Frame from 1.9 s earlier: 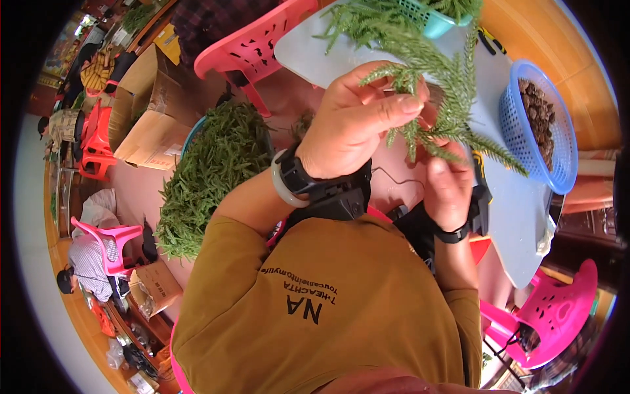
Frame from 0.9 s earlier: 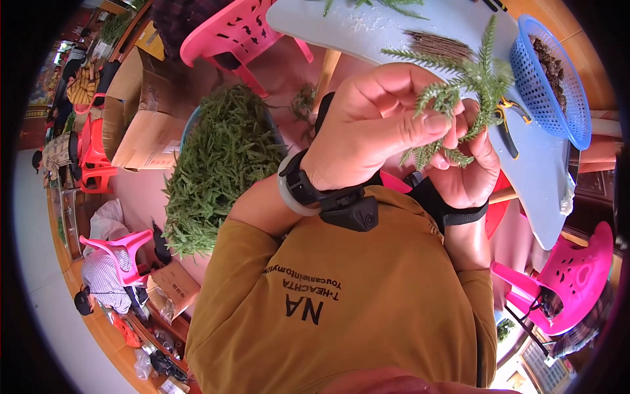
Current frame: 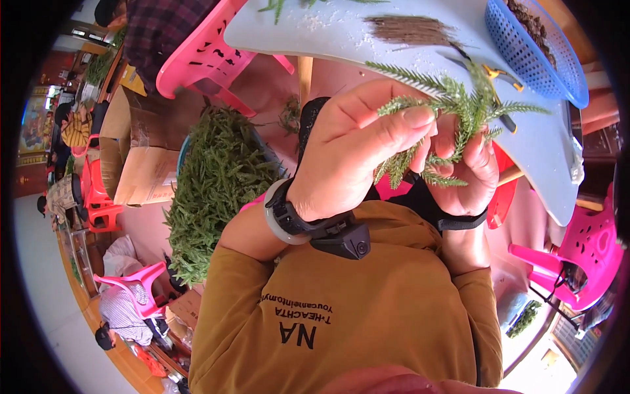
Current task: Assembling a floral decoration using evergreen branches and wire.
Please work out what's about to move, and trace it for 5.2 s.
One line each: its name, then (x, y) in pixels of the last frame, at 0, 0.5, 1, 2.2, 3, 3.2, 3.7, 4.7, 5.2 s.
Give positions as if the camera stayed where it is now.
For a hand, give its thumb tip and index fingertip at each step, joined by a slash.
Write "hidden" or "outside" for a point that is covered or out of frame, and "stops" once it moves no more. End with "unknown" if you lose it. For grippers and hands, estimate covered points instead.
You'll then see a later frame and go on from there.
green evergreen sprig wreath: (453, 118) (447, 149) (461, 158) (459, 146) (452, 139) (452, 138) (452, 142) (448, 155) (449, 163)
left hand: (419, 110)/(436, 118) (430, 119)/(441, 129) (439, 156)/(445, 137) (446, 151)/(449, 123) (445, 144)/(444, 117) (438, 137)/(442, 116) (435, 148)/(440, 108) (445, 162)/(440, 149) (441, 179)/(438, 161)
right hand: (487, 138)/(450, 121) (489, 157)/(463, 139) (482, 186)/(481, 158) (462, 164)/(462, 132) (470, 169)/(447, 133) (471, 169)/(448, 125) (479, 151)/(473, 132) (464, 164)/(462, 143) (455, 173)/(454, 155)

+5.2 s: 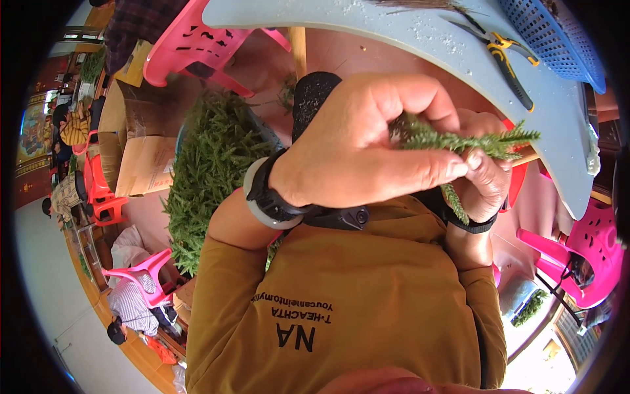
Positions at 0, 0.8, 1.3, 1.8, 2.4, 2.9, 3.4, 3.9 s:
green evergreen sprig wreath: (458, 143) (425, 109) outside (337, 10) (346, 18) (385, 53) (438, 94) (421, 93)
small brown pine cone: hidden outside outside outside hidden hidden (559, 114) (508, 157)
left hand: (447, 163)/(444, 140) (421, 100)/(409, 92) outside outside (340, 15)/(337, 11) (383, 43)/(375, 43) (437, 94)/(439, 77) (438, 105)/(427, 83)
right hand: (465, 156)/(463, 134) (467, 94)/(462, 65) (487, 25)/(487, 18) outside outside unknown

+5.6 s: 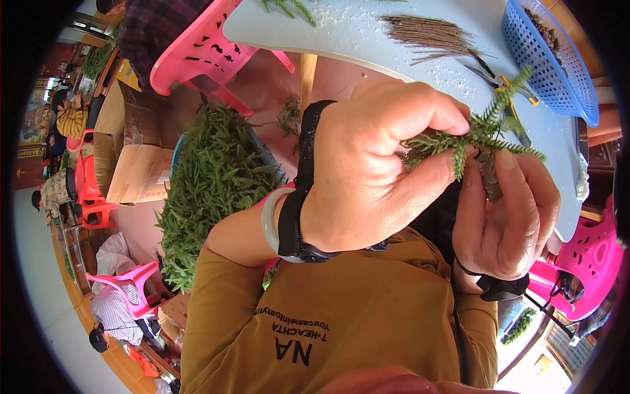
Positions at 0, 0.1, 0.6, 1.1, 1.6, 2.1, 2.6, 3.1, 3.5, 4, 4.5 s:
green evergreen sprig wreath: (465, 140) (470, 137) (464, 138) (464, 129) (479, 110) (482, 128) (456, 123) (461, 129) (453, 132) (441, 129) (453, 115)
small brown pine cone: (489, 175) (490, 174) (478, 167) (472, 159) (485, 159) (486, 163) (476, 156) (474, 156) (468, 155) (463, 157) (458, 157)
left hand: (446, 155)/(451, 133) (444, 151)/(453, 127) (445, 158)/(454, 129) (445, 150)/(449, 123) (449, 150)/(466, 141) (452, 171)/(471, 147) (458, 149)/(461, 131) (452, 146)/(456, 131) (449, 144)/(450, 125) (457, 140)/(450, 131) (443, 133)/(442, 133)
right hand: (478, 165)/(503, 149) (466, 164)/(501, 155) (452, 157)/(489, 144) (455, 167)/(485, 141) (459, 166)/(517, 138) (451, 183)/(507, 139) (442, 172)/(497, 109) (440, 174)/(487, 109) (435, 174)/(480, 108) (432, 181)/(470, 110) (431, 183)/(465, 115)

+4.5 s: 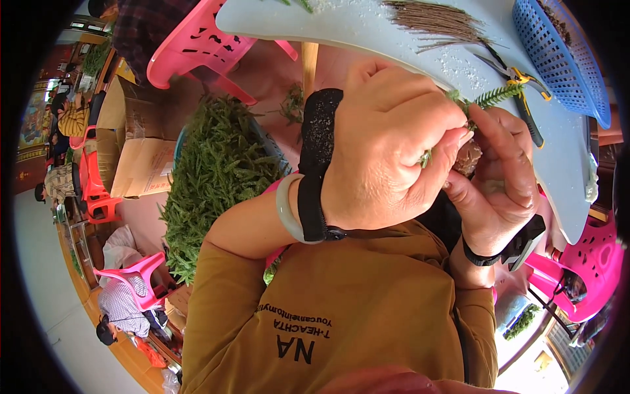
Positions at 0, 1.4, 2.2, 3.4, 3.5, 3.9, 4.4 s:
green evergreen sprig wreath: (463, 110) (437, 147) (453, 168) (445, 148) (457, 154) (451, 157) (447, 149)
small brown pine cone: (467, 158) (455, 190) (474, 183) (460, 163) (470, 167) (469, 175) (464, 169)
yellow and black needle-nose pliers: (517, 82) (517, 82) (517, 82) (517, 82) (517, 82) (517, 82) (534, 87)
left hand: (451, 130)/(450, 130) (464, 160)/(459, 162) (471, 194)/(473, 161) (461, 177)/(472, 139) (462, 176)/(472, 137) (459, 192)/(469, 140) (455, 194)/(464, 137)
right hand: (436, 184)/(475, 110) (481, 174)/(481, 153) (500, 159)/(497, 158) (524, 138)/(547, 112) (534, 117)/(556, 95) (520, 118)/(533, 85) (543, 122)/(544, 95)

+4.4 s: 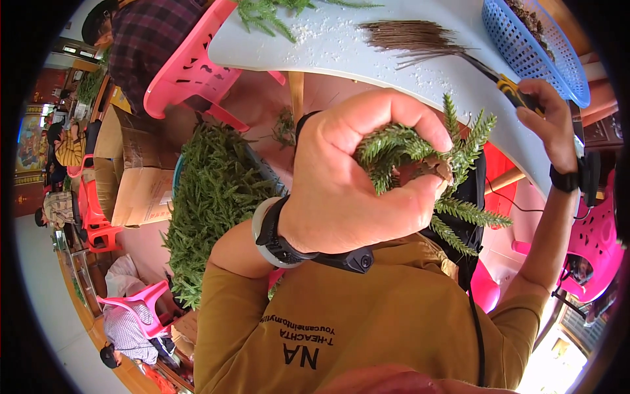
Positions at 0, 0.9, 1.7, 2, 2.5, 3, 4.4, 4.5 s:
green evergreen sprig wreath: (421, 156) (414, 145) (414, 151) (419, 154) (421, 167) (428, 159) (418, 98) (433, 108)
small brown pine cone: (438, 170) (430, 152) (438, 161) (441, 162) (445, 180) (427, 178) hidden hidden
yellow and black needle-nose pliers: (506, 86) (514, 180) (505, 193) (503, 186) (502, 192) (498, 187) (507, 183) (507, 185)
left hand: (433, 193)/(435, 143) (421, 164)/(424, 124) (435, 175)/(436, 136) (427, 174)/(434, 146) (434, 192)/(442, 159) (431, 168)/(434, 135) (449, 143)/(469, 152) (444, 143)/(465, 153)
right hand: (522, 117)/(520, 91) (493, 249)/(496, 209) (499, 256)/(512, 217) (499, 253)/(511, 209) (496, 247)/(510, 208) (491, 233)/(513, 206) (502, 248)/(517, 186) (501, 256)/(516, 191)

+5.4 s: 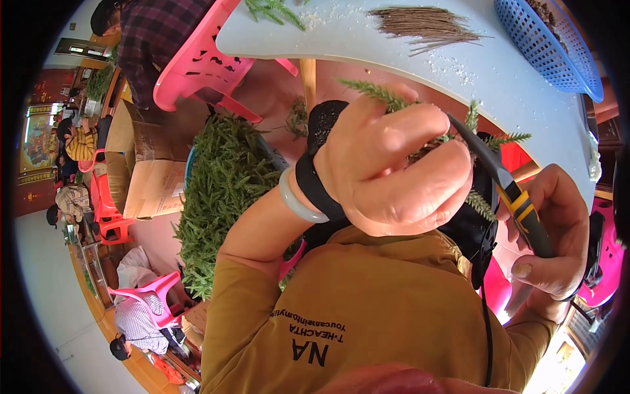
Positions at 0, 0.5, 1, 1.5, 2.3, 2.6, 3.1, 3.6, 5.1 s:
green evergreen sprig wreath: (438, 143) (458, 201) (386, 136) (408, 114) (422, 125) (429, 136) (432, 147) (428, 100) (443, 162)
yellow and black needle-nose pliers: (510, 187) (508, 181) (514, 158) (506, 141) (498, 152) (502, 154) (514, 148) (505, 138) (515, 179)
left hand: (448, 146)/(467, 162) (441, 153)/(456, 156) (445, 125)/(455, 99) (417, 63)/(445, 73) (432, 92)/(423, 59) (414, 75)/(418, 66) (409, 84)/(439, 84) (455, 129)/(447, 80) (419, 147)/(433, 121)
right hand: (517, 268)/(533, 203) (503, 254)/(535, 199) (502, 218)/(534, 168) (504, 203)/(529, 151) (495, 215)/(522, 160) (488, 215)/(524, 163) (504, 200)/(535, 153) (502, 202)/(527, 151) (494, 259)/(525, 186)

